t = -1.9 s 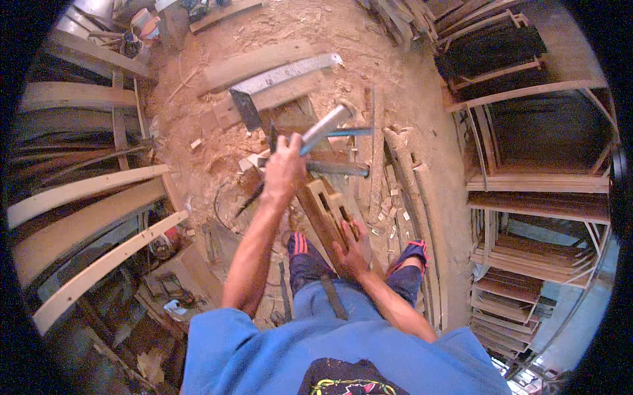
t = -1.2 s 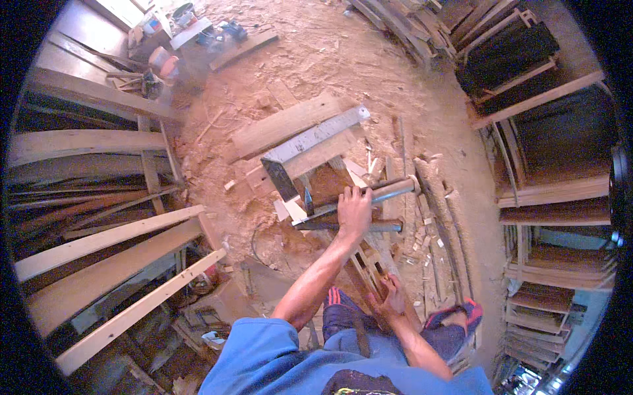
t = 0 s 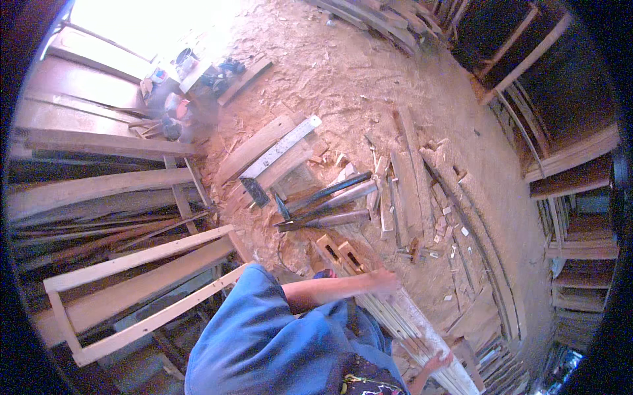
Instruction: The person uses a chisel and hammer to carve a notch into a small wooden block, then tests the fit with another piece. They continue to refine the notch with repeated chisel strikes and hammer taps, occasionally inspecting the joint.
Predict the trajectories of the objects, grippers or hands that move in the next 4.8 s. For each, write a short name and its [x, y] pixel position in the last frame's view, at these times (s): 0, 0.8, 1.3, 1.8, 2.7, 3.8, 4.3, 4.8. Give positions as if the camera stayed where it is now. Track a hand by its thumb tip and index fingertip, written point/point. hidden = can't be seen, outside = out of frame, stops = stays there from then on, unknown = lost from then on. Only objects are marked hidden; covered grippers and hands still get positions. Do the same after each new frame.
long wooden rail with mortise: [408, 306] [405, 306] [415, 307] [437, 313] [435, 318] [415, 310] [421, 323] [421, 323]
left hand: [388, 301]/[392, 288] [379, 296]/[383, 289] [397, 307]/[409, 296] [415, 323]/[435, 322] [411, 315]/[427, 309] [397, 304]/[405, 297] [267, 163]/[257, 155] [247, 148]/[235, 152]
right hand: [444, 347]/[454, 351] [449, 363]/[448, 366] [461, 366]/[459, 370] [468, 368]/[466, 371] [473, 368]/[470, 370] [461, 365]/[460, 367] [442, 346]/[442, 348] [414, 355]/[416, 354]

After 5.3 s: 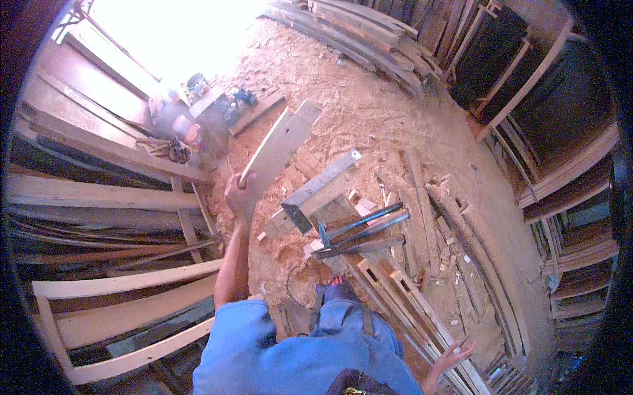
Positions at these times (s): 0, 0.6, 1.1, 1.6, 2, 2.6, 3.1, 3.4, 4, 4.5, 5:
short tenoned board with dark knot: [274, 155] [412, 217] [407, 226] [336, 228] [315, 240] [306, 269] [301, 264] [383, 231] [456, 272] [459, 283] [461, 284]
left hand: [254, 174]/[245, 178] [385, 282]/[371, 268] [389, 303]/[369, 272] [324, 241]/[327, 224] [287, 236]/[309, 220] [297, 247]/[305, 241] [301, 246]/[319, 239] [358, 228]/[379, 227] [452, 256]/[447, 253] [380, 283]/[384, 273] [408, 280]/[411, 271]
right hand: [458, 341]/[473, 342] [399, 261]/[387, 252] [400, 277]/[394, 258] [357, 286]/[369, 266] [362, 297]/[373, 284] [377, 301]/[384, 297] [393, 295]/[397, 295] [389, 302]/[407, 280] [432, 287]/[442, 276] [438, 292]/[447, 284] [436, 294]/[447, 285]

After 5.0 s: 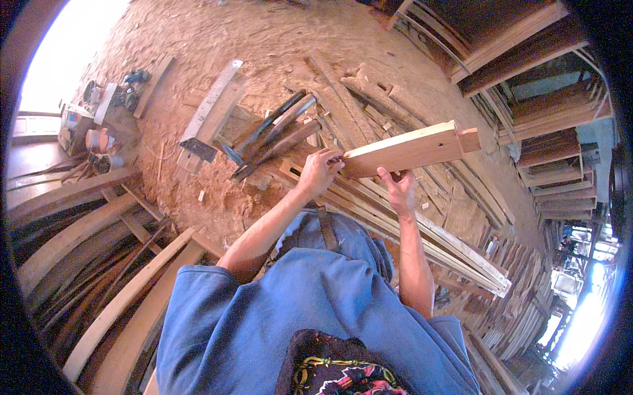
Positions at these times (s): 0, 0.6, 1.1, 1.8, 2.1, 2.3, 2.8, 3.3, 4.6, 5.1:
short tenoned board with dark knot: [405, 151] [390, 170] [369, 166] [376, 166] [374, 170] [374, 172] [373, 175] [375, 165] [375, 159] [375, 159]
steel try square with dark handle: [206, 107] [206, 107] [206, 107] [206, 107] [206, 107] [206, 107] [206, 107] [206, 107] [258, 25] [484, 134]
left hand: [342, 165]/[342, 155] [332, 173]/[332, 169] [284, 193]/[284, 193] [329, 172]/[335, 165] [325, 175]/[337, 165] [325, 175]/[338, 164] [328, 176]/[339, 163] [269, 144]/[258, 139] [284, 88]/[272, 86] [477, 149]/[483, 142]
right hand: [380, 170]/[390, 157] [365, 186]/[375, 174] [360, 186]/[360, 170] [345, 188]/[355, 175] [343, 187]/[353, 173] [343, 189]/[352, 176] [346, 188]/[354, 177] [343, 188]/[354, 178] [479, 162]/[484, 151] [525, 147]/[509, 125]

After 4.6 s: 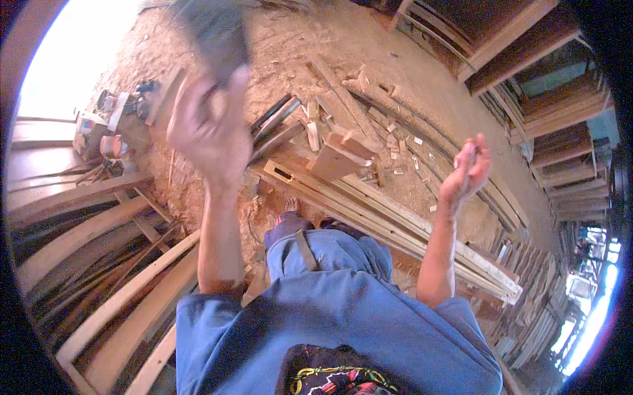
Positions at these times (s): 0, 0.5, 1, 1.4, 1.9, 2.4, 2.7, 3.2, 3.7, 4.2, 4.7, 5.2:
short tenoned board with dark knot: [338, 156] [338, 156] [338, 156] [326, 161] [314, 176] [305, 180] [306, 180] [301, 176] [299, 175] [299, 170] [315, 157] [333, 159]
steel try square with dark handle: [216, 39] [469, 118] [344, 112] [301, 155] [302, 155] [300, 160] [302, 159] [304, 156] [312, 160] [320, 161] [392, 145] [468, 218]
left hand: [227, 91]/[218, 91] [446, 132]/[451, 122] [334, 195]/[310, 189] [334, 172]/[319, 173] [323, 172]/[311, 173] [326, 173]/[315, 177] [331, 170]/[321, 172] [332, 173]/[324, 175] [331, 173]/[324, 174] [332, 172]/[324, 171] [342, 179]/[321, 181] [405, 249]/[406, 211]
right hand: [461, 149]/[470, 139] [513, 128]/[487, 103] [345, 156]/[346, 142] [322, 154]/[315, 150] [321, 156]/[313, 151] [318, 157]/[311, 154] [318, 157]/[311, 152] [322, 156]/[313, 150] [323, 158]/[315, 152] [330, 164]/[322, 156] [375, 171]/[374, 169] [422, 241]/[424, 228]

